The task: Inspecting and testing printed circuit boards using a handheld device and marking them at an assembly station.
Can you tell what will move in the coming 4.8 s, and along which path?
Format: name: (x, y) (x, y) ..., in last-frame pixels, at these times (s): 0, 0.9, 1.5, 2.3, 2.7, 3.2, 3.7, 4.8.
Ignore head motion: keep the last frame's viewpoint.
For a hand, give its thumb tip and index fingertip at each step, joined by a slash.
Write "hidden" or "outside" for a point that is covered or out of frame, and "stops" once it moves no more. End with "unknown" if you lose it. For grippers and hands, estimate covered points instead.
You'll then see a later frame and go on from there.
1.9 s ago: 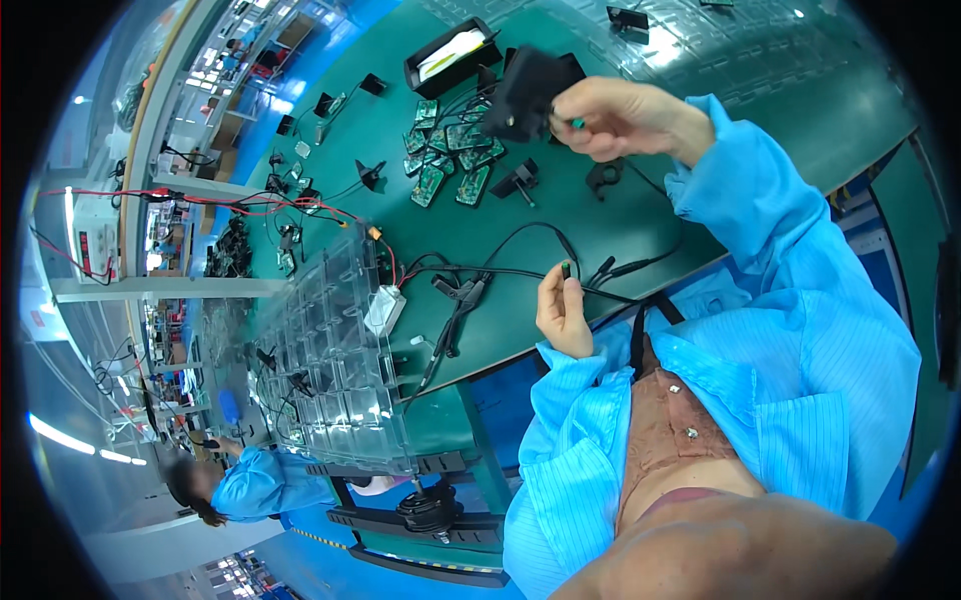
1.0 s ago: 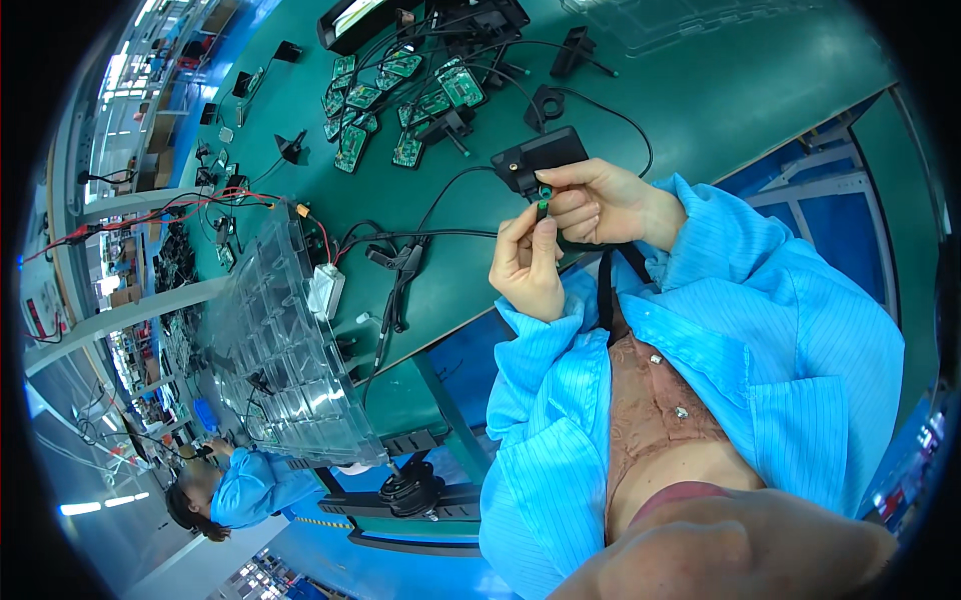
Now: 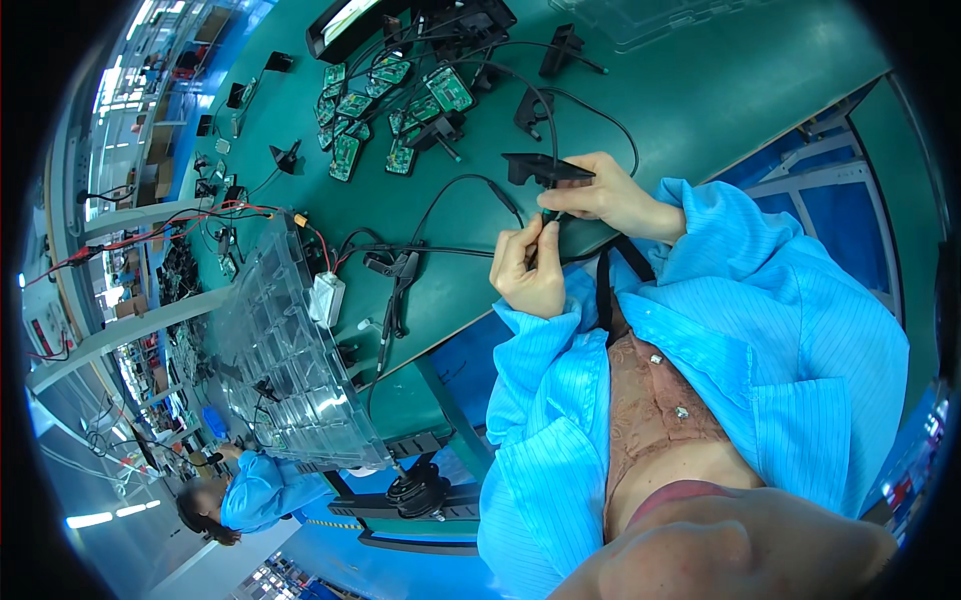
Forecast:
LCD display module with green circuit board: (449, 90) (449, 90) (416, 70) (474, 115) (489, 141) (443, 141) (445, 145) (465, 144)
black back cover with green-plug cable: (545, 169) (577, 188) stops
black test cable harness with green connector: (544, 223) (578, 224) stops
left hand: (552, 228)/(539, 220) (421, 150)/(410, 141) (427, 166)/(423, 158) (464, 161)/(442, 140) (479, 158)/(463, 137) (437, 166)/(422, 142) (436, 173)/(422, 148) (455, 172)/(442, 144)
right hand: (547, 200)/(547, 198) (581, 122)/(579, 110) (445, 91)/(441, 83) (496, 101)/(484, 98) (504, 123)/(489, 120) (609, 126)/(601, 105) (569, 163)/(561, 141) (533, 149)/(521, 119)

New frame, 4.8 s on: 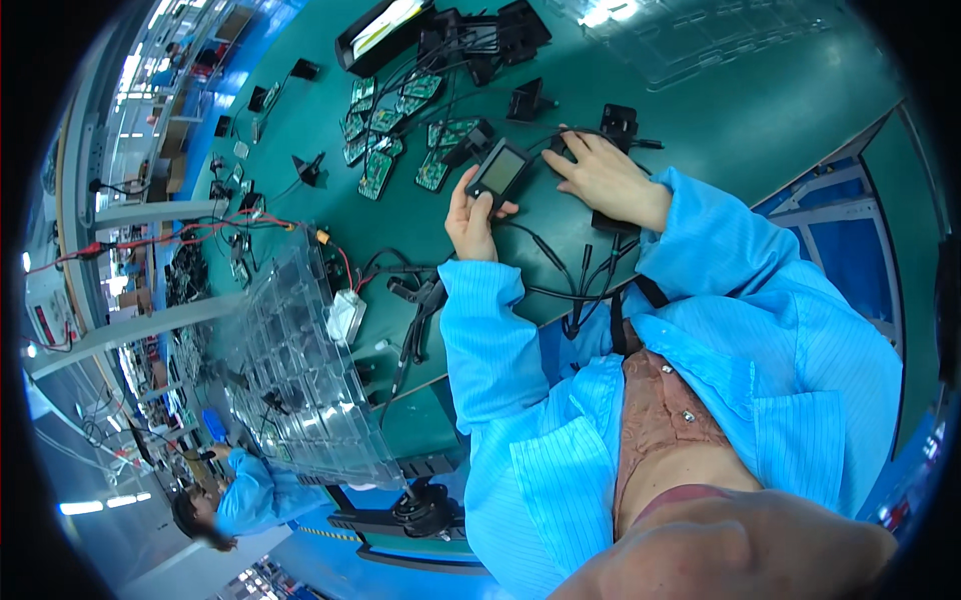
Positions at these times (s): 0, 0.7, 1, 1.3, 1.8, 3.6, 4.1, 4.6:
LCD display module with green circuit board: (499, 172) (502, 178) (503, 178) (506, 180) hidden (516, 182) stops

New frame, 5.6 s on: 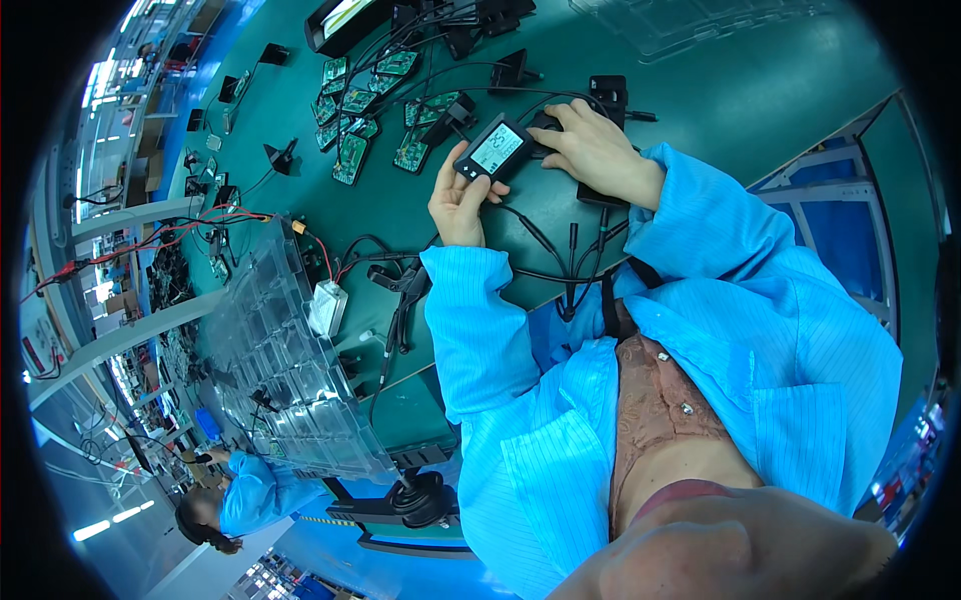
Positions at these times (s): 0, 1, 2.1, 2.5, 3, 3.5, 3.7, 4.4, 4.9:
LCD display module with green circuit board: (494, 150) (500, 150) (566, 51) hidden hidden hidden hidden hidden hidden
black back cover with green-plug cable: (601, 195) (601, 195) (597, 19) (650, 7) (692, 1) (720, 0) (721, 2) hidden hidden
black back cover with green-plug cable: (608, 96) (608, 96) (608, 96) (608, 96) (608, 96) (608, 96) (608, 96) (565, 144) (560, 156)
black test cable harness with green connector: (602, 231) (602, 231) (585, 241) (586, 234) (585, 243) (586, 243) (585, 245) (568, 246) (580, 243)
left hand: (485, 181)/(460, 146) (488, 177)/(462, 146) (594, 236)/(583, 252) (593, 234)/(583, 251) (590, 238)/(582, 251) (590, 242)/(589, 248) (589, 245)/(591, 244) (584, 248)/(578, 223) (585, 247)/(574, 229)
right hand: (550, 155)/(537, 127) (575, 129)/(567, 108) outside outside outside (661, 83)/(667, 71) (650, 106)/(658, 91) (601, 163)/(591, 179) (573, 190)/(575, 211)

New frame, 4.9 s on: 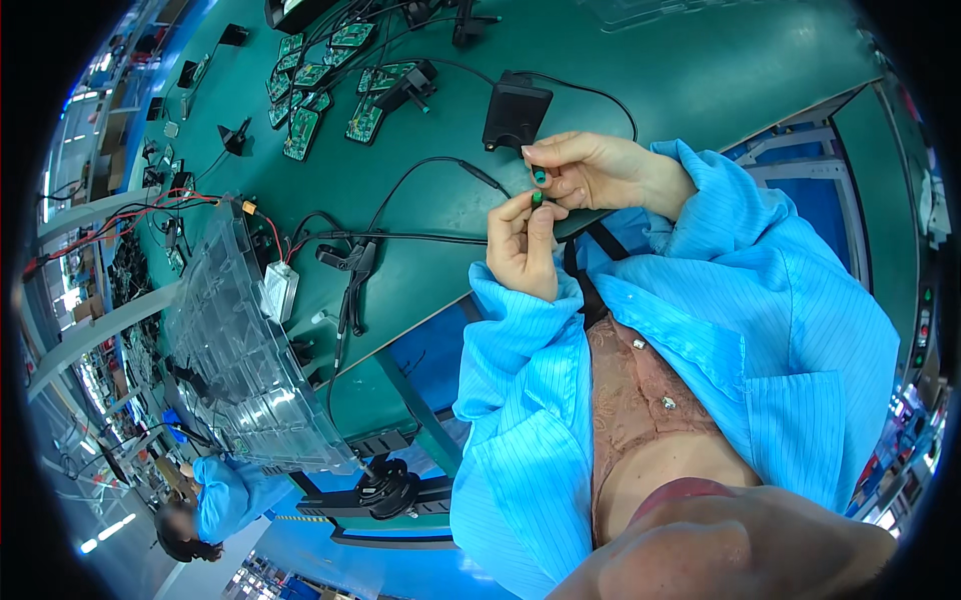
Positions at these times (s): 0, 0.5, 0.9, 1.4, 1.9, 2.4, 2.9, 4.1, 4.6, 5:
LCD display module with green circuit board: (384, 76) (384, 76) (384, 76) (384, 76) (384, 76) (384, 76) (384, 76) (381, 78) (329, 89) (348, 104)
black back cover with green-plug cable: (515, 114) (520, 113) (522, 112) (531, 106) (519, 115) (523, 113) (531, 100) (534, 114) (527, 112) (553, 98)
black test cable harness with green connector: (536, 202) (534, 203) (542, 200) (543, 199) (535, 189) (536, 189) (538, 189) (552, 183) (551, 178) (565, 169)
left hand: (542, 209)/(531, 191) (534, 214)/(529, 198) (533, 211)/(539, 195) (528, 204)/(540, 192) (528, 200)/(529, 187) (528, 198)/(531, 190) (527, 198)/(535, 193) (376, 77)/(354, 73) (308, 97)/(303, 83) (314, 113)/(319, 93)
right hand: (529, 150)/(532, 171) (537, 164)/(526, 170) (541, 168)/(524, 170) (547, 173)/(531, 166) (541, 145)/(523, 151) (541, 156)/(521, 162) (546, 164)/(528, 158) (534, 144)/(543, 156) (531, 143)/(542, 156) (548, 137)/(559, 146)

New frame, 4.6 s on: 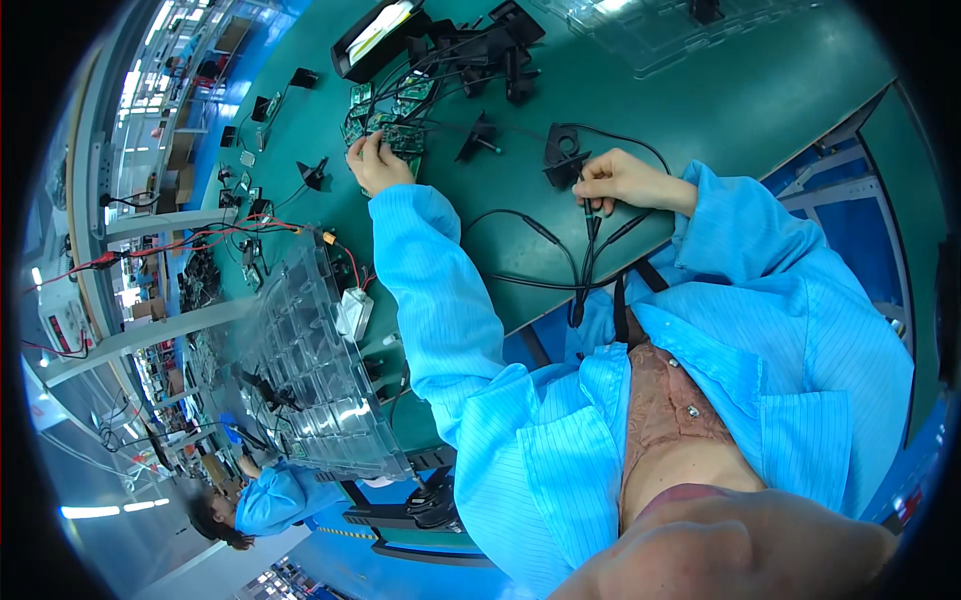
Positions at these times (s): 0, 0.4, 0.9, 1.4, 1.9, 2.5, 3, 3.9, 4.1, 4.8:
LCD display module with green circuit board: (399, 139) (420, 156) (521, 184) (491, 193) (488, 172) stops
black back cover with green-plug cable: (566, 169) (587, 155) (609, 151) (571, 184) stops
black test cable harness with green connector: (590, 225) (601, 217) (619, 211) (588, 236) stops
black ring-clamp button control: (562, 142) (562, 142) (562, 142) (559, 146) (557, 149) (556, 148) (556, 148) (614, 141) stops
left hand: (380, 146)/(376, 133) (388, 164)/(391, 146) (493, 217)/(485, 198) (463, 205)/(452, 185) (482, 194)/(465, 171) stops
right hand: (578, 192)/(589, 202) (592, 185)/(603, 193) (611, 181)/(623, 189) (599, 161)/(577, 122) (581, 173)/(569, 124) (568, 176)/(569, 123) (568, 175)/(570, 123) (626, 169)/(615, 116) (631, 170)/(624, 119) (620, 165)/(619, 114)

